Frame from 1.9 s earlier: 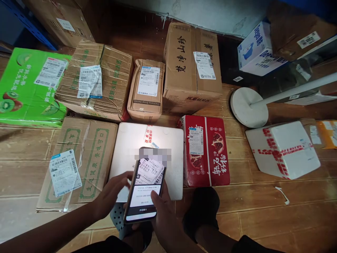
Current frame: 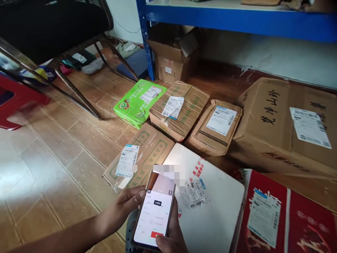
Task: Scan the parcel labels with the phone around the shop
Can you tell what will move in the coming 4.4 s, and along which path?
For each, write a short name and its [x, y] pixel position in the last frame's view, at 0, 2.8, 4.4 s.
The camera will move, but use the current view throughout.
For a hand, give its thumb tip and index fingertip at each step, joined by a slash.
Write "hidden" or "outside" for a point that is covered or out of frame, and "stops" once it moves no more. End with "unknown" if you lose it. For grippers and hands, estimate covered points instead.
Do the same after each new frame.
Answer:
smartphone: [155, 211] [123, 191] [122, 195]
left hand: [147, 191]/[148, 208] [118, 205]/[127, 197] unknown
right hand: [159, 236]/[161, 192] [122, 191]/[133, 177] [115, 217]/[131, 180]

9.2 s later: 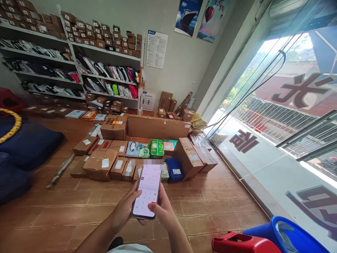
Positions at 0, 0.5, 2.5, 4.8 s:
smartphone: [147, 191] [145, 194] hidden [211, 140]
left hand: [142, 189]/[138, 178] [130, 216]/[138, 178] unknown

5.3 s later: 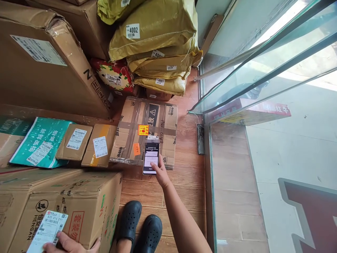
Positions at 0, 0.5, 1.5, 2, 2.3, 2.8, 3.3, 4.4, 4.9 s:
smartphone: [151, 157] [149, 161] [120, 172] [124, 171] [133, 167] [145, 157] [146, 158] [143, 165] [142, 165]
right hand: [150, 163]/[153, 153] [148, 168]/[152, 156] [115, 191]/[125, 163] [113, 191]/[130, 164] [124, 184]/[139, 163] [139, 169]/[149, 155] [139, 170]/[149, 155] [138, 177]/[147, 159] [137, 180]/[146, 159]

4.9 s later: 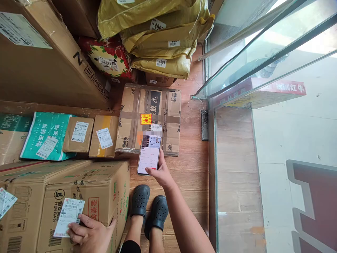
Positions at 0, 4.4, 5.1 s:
smartphone: [150, 155] [45, 170] outside
right hand: [146, 169]/[153, 149] [35, 189]/[56, 160] outside/[15, 184]

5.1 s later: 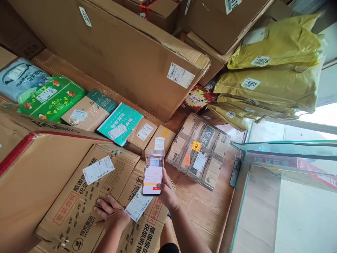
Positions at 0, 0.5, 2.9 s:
smartphone: [153, 174] [137, 143] outside
left hand: [119, 203]/[105, 196] [120, 203]/[106, 195] [92, 224]/[84, 196]
right hand: [156, 186]/[156, 168] [145, 142]/[139, 139] outside/[127, 248]

